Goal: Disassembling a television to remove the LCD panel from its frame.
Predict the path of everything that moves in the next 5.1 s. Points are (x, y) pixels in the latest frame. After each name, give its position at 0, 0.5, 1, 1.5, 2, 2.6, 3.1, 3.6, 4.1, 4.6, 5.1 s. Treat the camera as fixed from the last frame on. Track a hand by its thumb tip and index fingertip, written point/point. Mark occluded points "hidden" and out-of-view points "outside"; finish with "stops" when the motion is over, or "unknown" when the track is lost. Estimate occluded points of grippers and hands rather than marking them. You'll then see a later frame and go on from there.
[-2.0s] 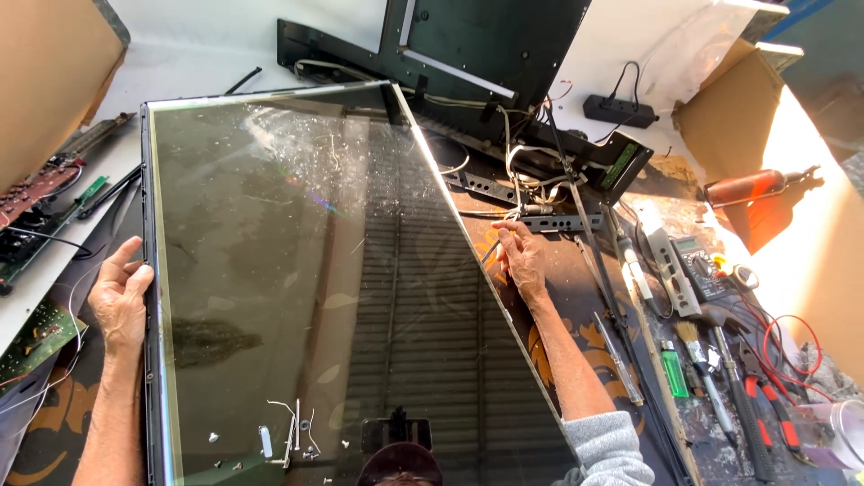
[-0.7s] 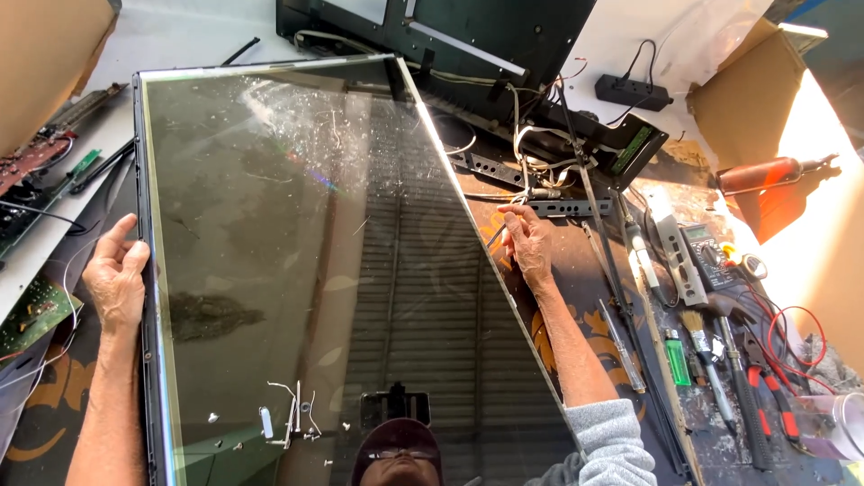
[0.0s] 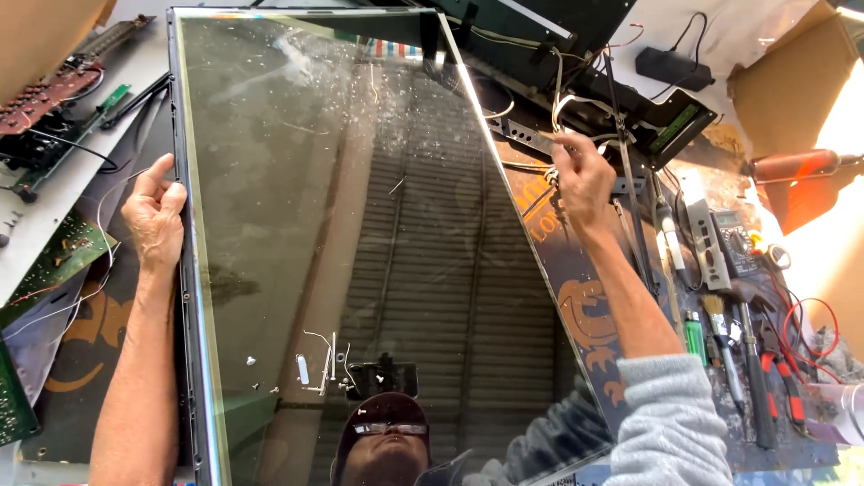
left hand: (177, 185)/(168, 156) (177, 184)/(168, 155) (176, 182)/(167, 153) (175, 184)/(166, 155) (176, 183)/(166, 153) (177, 187)/(176, 158) (527, 359)/(530, 286) (510, 363)/(531, 362) (573, 400)/(575, 332) (532, 394)/(572, 379) (163, 214)/(161, 185)
right hand: (551, 146)/(548, 141) (488, 113)/(473, 114) (486, 113)/(471, 108) (477, 115)/(474, 117) (476, 109)/(481, 113) (477, 90)/(466, 84) (472, 68)/(466, 63) (485, 69)/(478, 63) (482, 83)/(477, 82) (488, 109)/(479, 106) (546, 201)/(543, 210)

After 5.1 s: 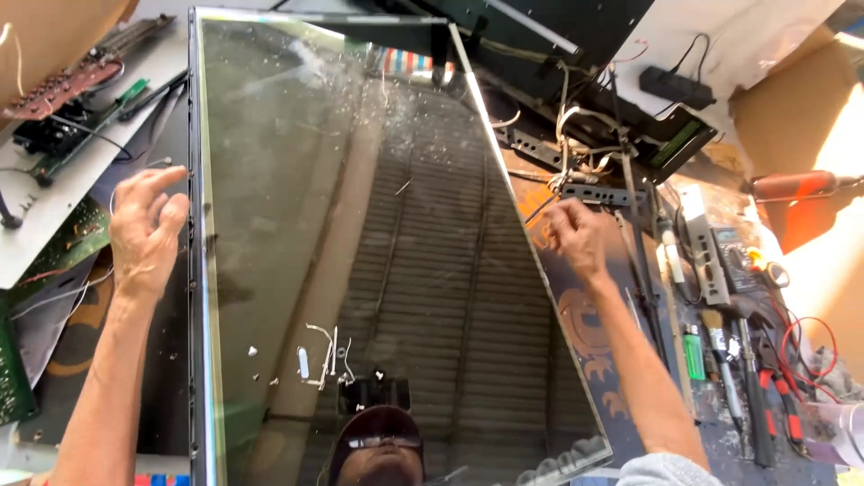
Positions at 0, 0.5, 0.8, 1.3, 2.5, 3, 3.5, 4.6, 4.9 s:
left hand: (183, 200)/(183, 173) (192, 180)/(183, 154) (194, 184)/(184, 155) stops
right hand: (549, 208)/(546, 217) (541, 208)/(532, 217) (544, 208)/(533, 214) (545, 209)/(535, 215) (546, 211)/(535, 216) (545, 211)/(535, 215) (545, 212)/(536, 216) (507, 139)/(491, 119) (504, 140)/(488, 121)

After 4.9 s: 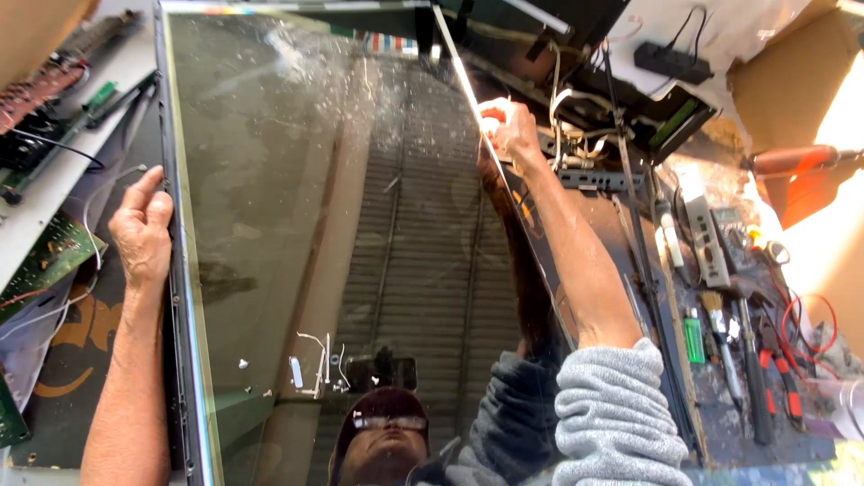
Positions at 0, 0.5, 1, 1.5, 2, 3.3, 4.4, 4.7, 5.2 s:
large glossy LCD panel: (354, 205) (351, 206) (353, 204) (354, 208) (354, 209) (351, 211) (405, 219) (412, 232) (403, 235)
right hand: (494, 128)/(476, 109) (485, 123)/(477, 106) (475, 123)/(475, 108) (473, 122)/(475, 109) (471, 124)/(477, 109) (562, 326)/(585, 347) (614, 272)/(612, 274) (622, 257)/(622, 262) (627, 239)/(626, 244)

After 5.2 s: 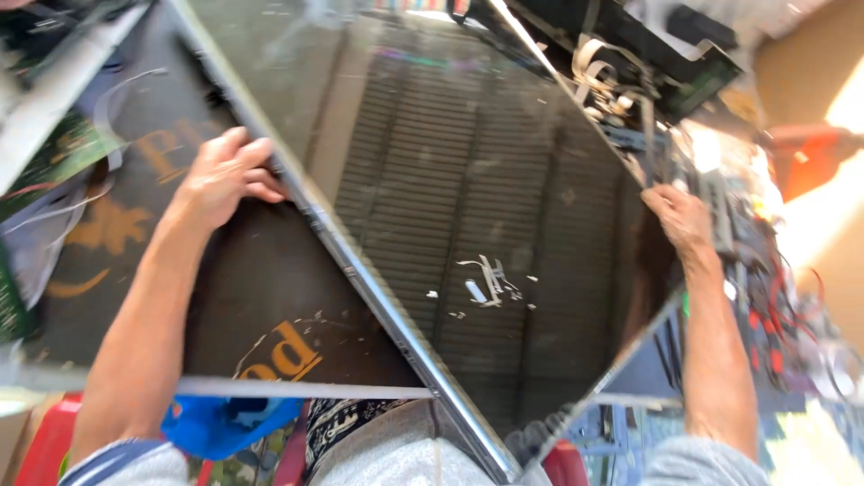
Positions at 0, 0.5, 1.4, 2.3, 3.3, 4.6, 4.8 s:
large glossy LCD panel: (432, 169) (442, 130) (438, 134) (407, 138) (433, 128) (456, 142) (460, 150)
long thin black frame strip: (655, 169) (655, 169) (655, 169) (712, 158) (704, 199) hidden hidden
left hand: (273, 147)/(274, 151) (276, 145)/(272, 159) (241, 151)/(230, 163) (236, 152)/(223, 162) (250, 139)/(225, 154) (287, 178)/(296, 186) (298, 207)/(314, 210)
right hand: (646, 195)/(645, 200) (656, 153)/(658, 166) (652, 136)/(648, 140) (708, 146)/(718, 147) (704, 196)/(717, 187) (675, 229)/(674, 232) (678, 215)/(678, 217)

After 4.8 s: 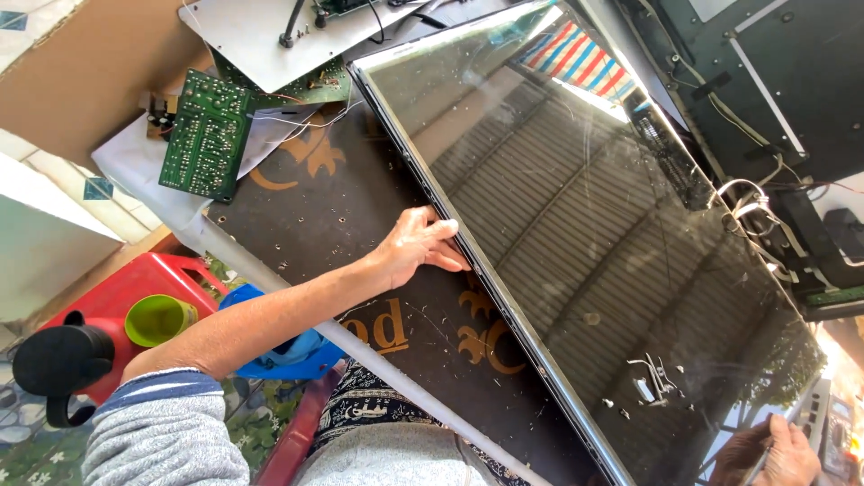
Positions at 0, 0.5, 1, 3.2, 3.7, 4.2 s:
large glossy LCD panel: (601, 243) (598, 252) (605, 250) (577, 225) (571, 221) (591, 231)
left hand: (459, 221)/(465, 229) (440, 269)/(446, 278) (359, 91)/(363, 95) unknown

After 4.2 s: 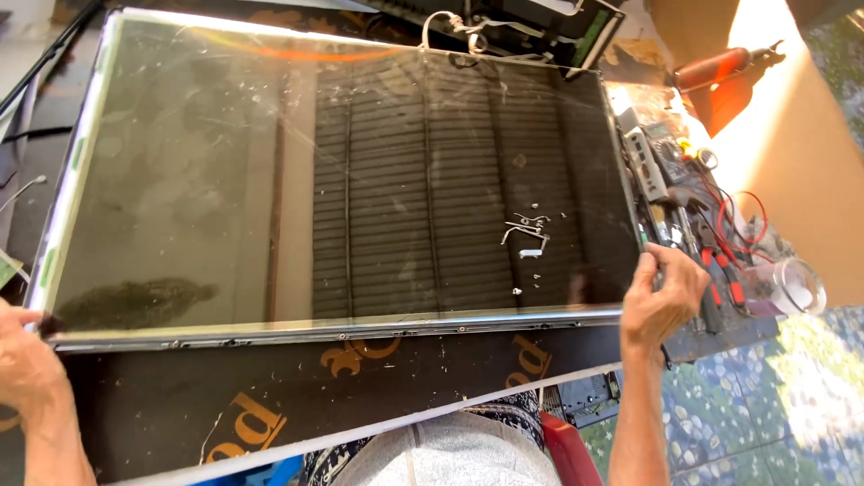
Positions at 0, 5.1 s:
left hand: outside/(42, 318) outside/(19, 322)

